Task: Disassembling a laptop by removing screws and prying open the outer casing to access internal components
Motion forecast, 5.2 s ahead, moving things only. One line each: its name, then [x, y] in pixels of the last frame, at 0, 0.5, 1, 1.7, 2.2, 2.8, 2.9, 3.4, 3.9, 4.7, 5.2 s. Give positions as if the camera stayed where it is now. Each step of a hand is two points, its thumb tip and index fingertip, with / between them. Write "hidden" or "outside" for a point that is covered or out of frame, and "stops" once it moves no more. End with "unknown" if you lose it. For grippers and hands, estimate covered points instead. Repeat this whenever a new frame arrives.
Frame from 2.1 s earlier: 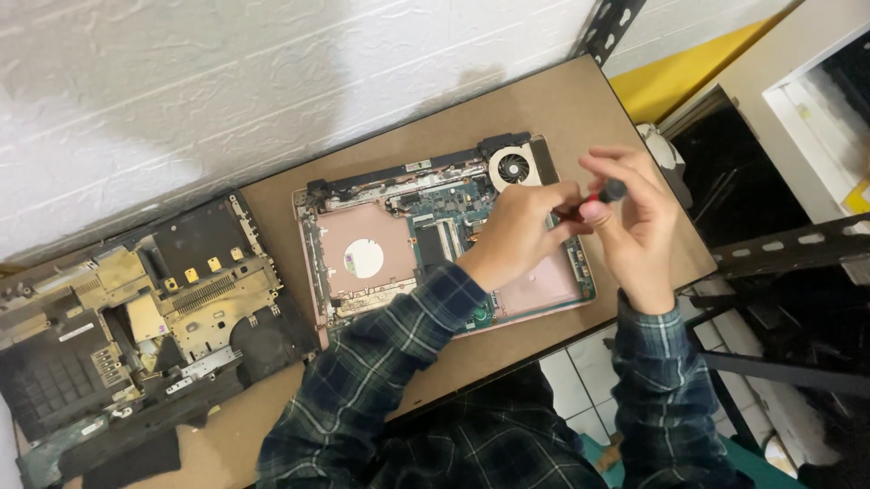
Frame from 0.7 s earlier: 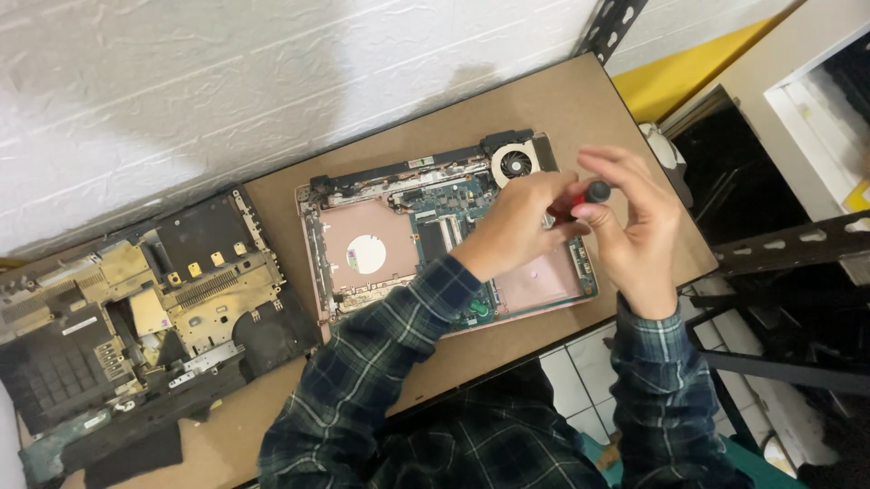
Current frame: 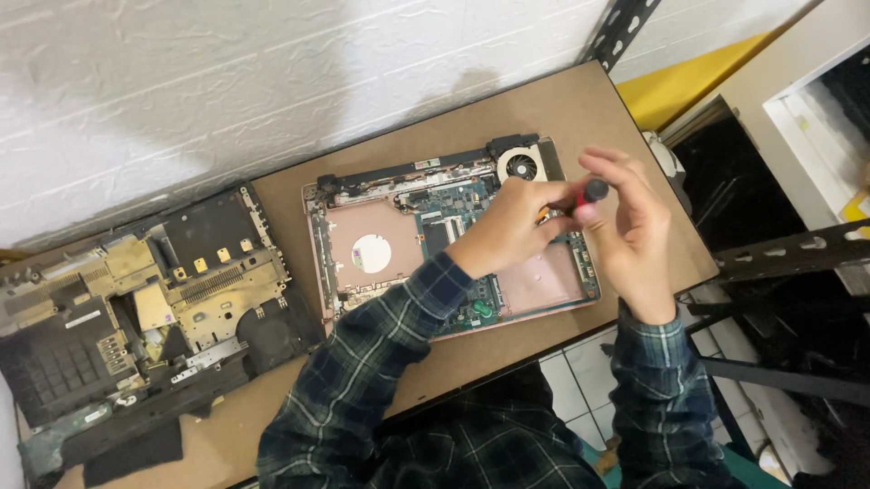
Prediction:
red and black screwdriver: [578, 204] [582, 211] [579, 210] [584, 210] [577, 207] [552, 170] [553, 168] [500, 120] [293, 252] [125, 360] [122, 360]
left hand: [590, 225]/[586, 215] [589, 233]/[576, 220] [590, 235]/[581, 217] [583, 228]/[586, 210] [582, 229]/[578, 211] [573, 196]/[556, 181] [574, 195]/[558, 181] [534, 146]/[524, 132] [319, 272]/[323, 251] [131, 358]/[132, 340] [131, 358]/[129, 340]
right hand: [580, 202]/[587, 158] [577, 205]/[588, 157] [576, 209]/[590, 168] [577, 216]/[585, 180] [607, 206]/[600, 178] [554, 243]/[561, 224] [552, 242]/[560, 224] [561, 236]/[558, 234] [489, 270]/[481, 268] [256, 410]/[273, 415] [243, 410]/[250, 415]

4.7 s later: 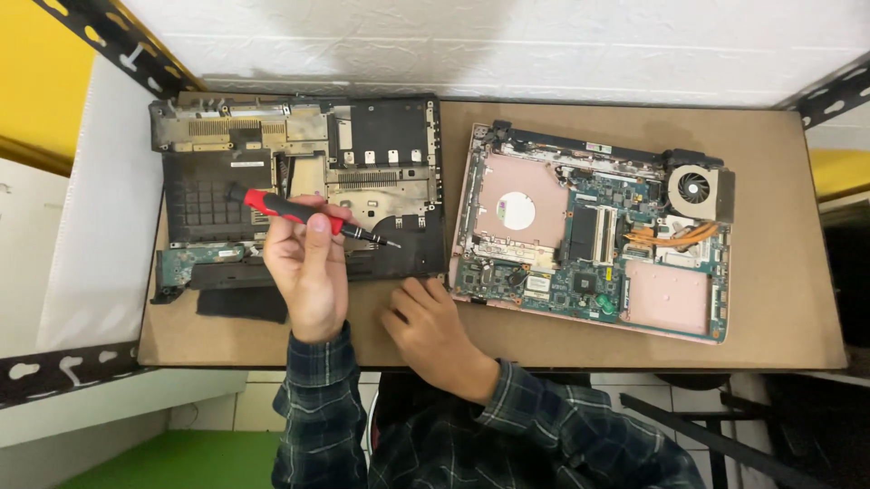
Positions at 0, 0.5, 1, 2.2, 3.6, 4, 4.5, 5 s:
red and black screwdriver: [310, 217] [310, 216] [232, 214] [213, 256] [153, 128] [413, 136] [368, 153] [491, 227]
pink laptop body with motherboard: [593, 232] [593, 232] [593, 232] [593, 232] [593, 232] [593, 232] [593, 232] [613, 260]
black laptop casing: [299, 193] [299, 193] [299, 193] [530, 139] [504, 189] [478, 216] [524, 207] [762, 239]
silver optical drive: hidden hidden hidden hidden [312, 156] [498, 191] [540, 203] [772, 226]
left hand: [318, 217]/[318, 202] [320, 217]/[319, 201] [247, 221]/[254, 198] [244, 248]/[232, 239] [241, 158]/[222, 146] [439, 167]/[423, 177] [402, 148]/[387, 144] [506, 233]/[496, 239]
right hand: [382, 311]/[390, 321] [374, 306]/[375, 313] [486, 221]/[482, 217] [696, 179]/[694, 168] [620, 212]/[616, 201] [604, 226]/[607, 206] [648, 240]/[648, 227] outside

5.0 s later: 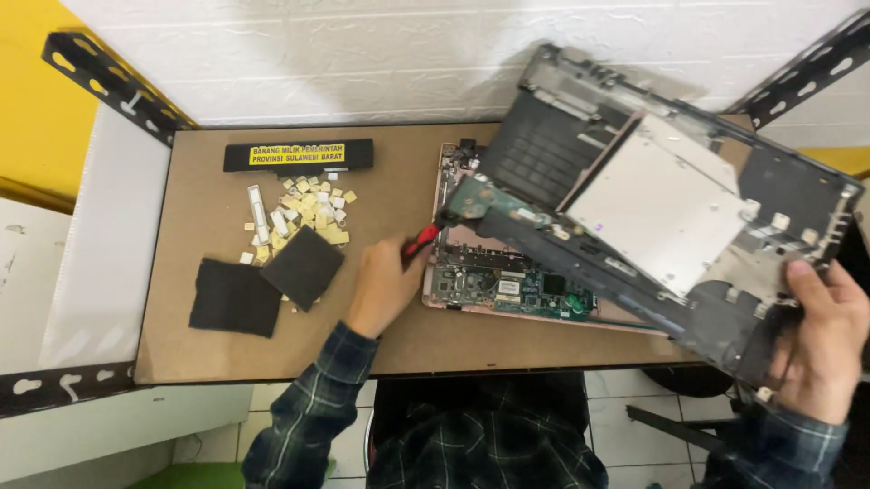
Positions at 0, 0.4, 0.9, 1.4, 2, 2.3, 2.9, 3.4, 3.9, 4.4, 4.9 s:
red and black screwdriver: [416, 244] [427, 226] [358, 250] [333, 256] [339, 259] [340, 258] [340, 258] [339, 259] [348, 255] [324, 196] [341, 149]
pink laptop body with motherboard: [544, 258] [553, 243] [503, 252] [477, 258] [481, 261] [481, 261] [481, 261] [481, 261] [489, 259] stops
black laptop casing: [652, 217] [707, 215] [725, 212] [722, 206] [727, 241] [723, 234] [716, 231] [714, 250] stops
silver optical drive: [655, 204] [711, 204] [721, 201] [726, 201] [734, 231] [731, 228] [717, 225] [713, 246] stops
left hand: [430, 249]/[424, 256] [433, 240]/[427, 250] [367, 262]/[360, 272] [342, 267]/[335, 273] [348, 272]/[344, 280] [348, 271]/[346, 276] [347, 270]/[350, 266] [347, 271]/[349, 264] [360, 266]/[357, 261] [338, 207]/[328, 196] [339, 170]/[345, 142]
right hand: [791, 262]/[792, 239] [838, 267]/[808, 257] [841, 254]/[820, 271] [838, 245]/[810, 280] [800, 330]/[809, 314] [780, 338]/[791, 343] [761, 326]/[750, 335] [634, 289]/[642, 265] [574, 280]/[644, 243] [559, 309]/[588, 264] [542, 321]/[549, 300]

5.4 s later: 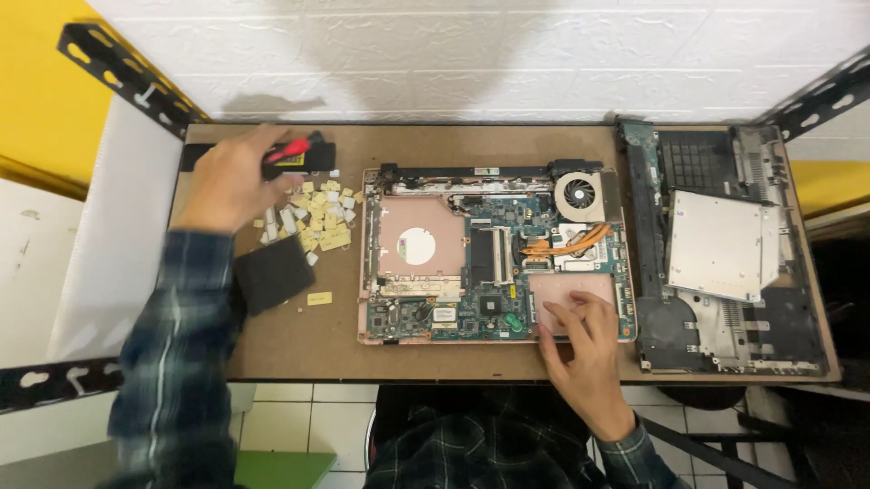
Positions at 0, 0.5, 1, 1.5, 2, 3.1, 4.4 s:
red and black screwdriver: [283, 153] [271, 274] [222, 239] [185, 224] [387, 300] [366, 324] [257, 325]
dark grey square pad: [273, 273] [269, 267] [225, 242] [215, 241] stops
left hand: [304, 185]/[295, 135] [282, 299]/[268, 242] [237, 265]/[225, 223] [216, 223]/[201, 203] [414, 287]/[417, 277] [383, 290]/[390, 282] [280, 298]/[272, 309]
right hand: [543, 324]/[548, 307] [543, 326]/[545, 310] [540, 326]/[544, 310] [540, 326]/[543, 310] [573, 315]/[575, 308] [561, 301]/[566, 283] [561, 301]/[564, 282]

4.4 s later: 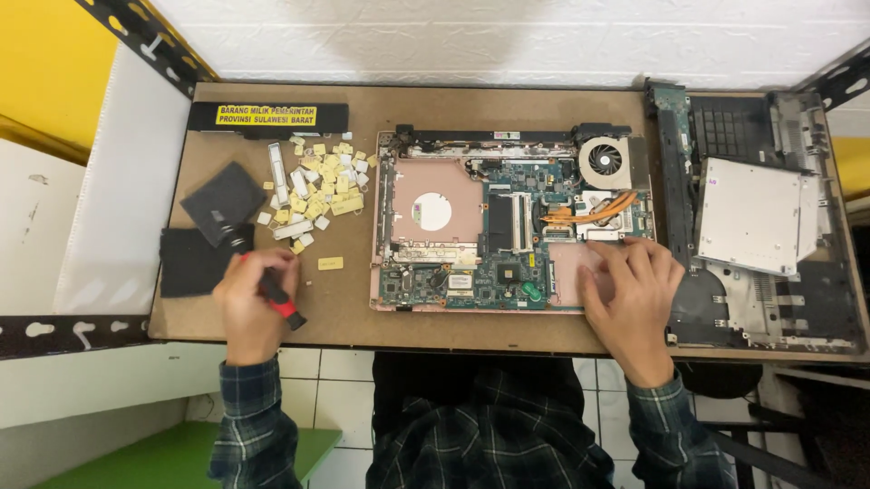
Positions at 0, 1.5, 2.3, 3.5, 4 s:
red and black screwdriver: [269, 285] [283, 286] [212, 340] [165, 335] [382, 125]
left hand: [293, 259]/[284, 269] [273, 290]/[293, 278] [242, 308]/[228, 332] [185, 294]/[196, 271] [430, 139]/[435, 132]

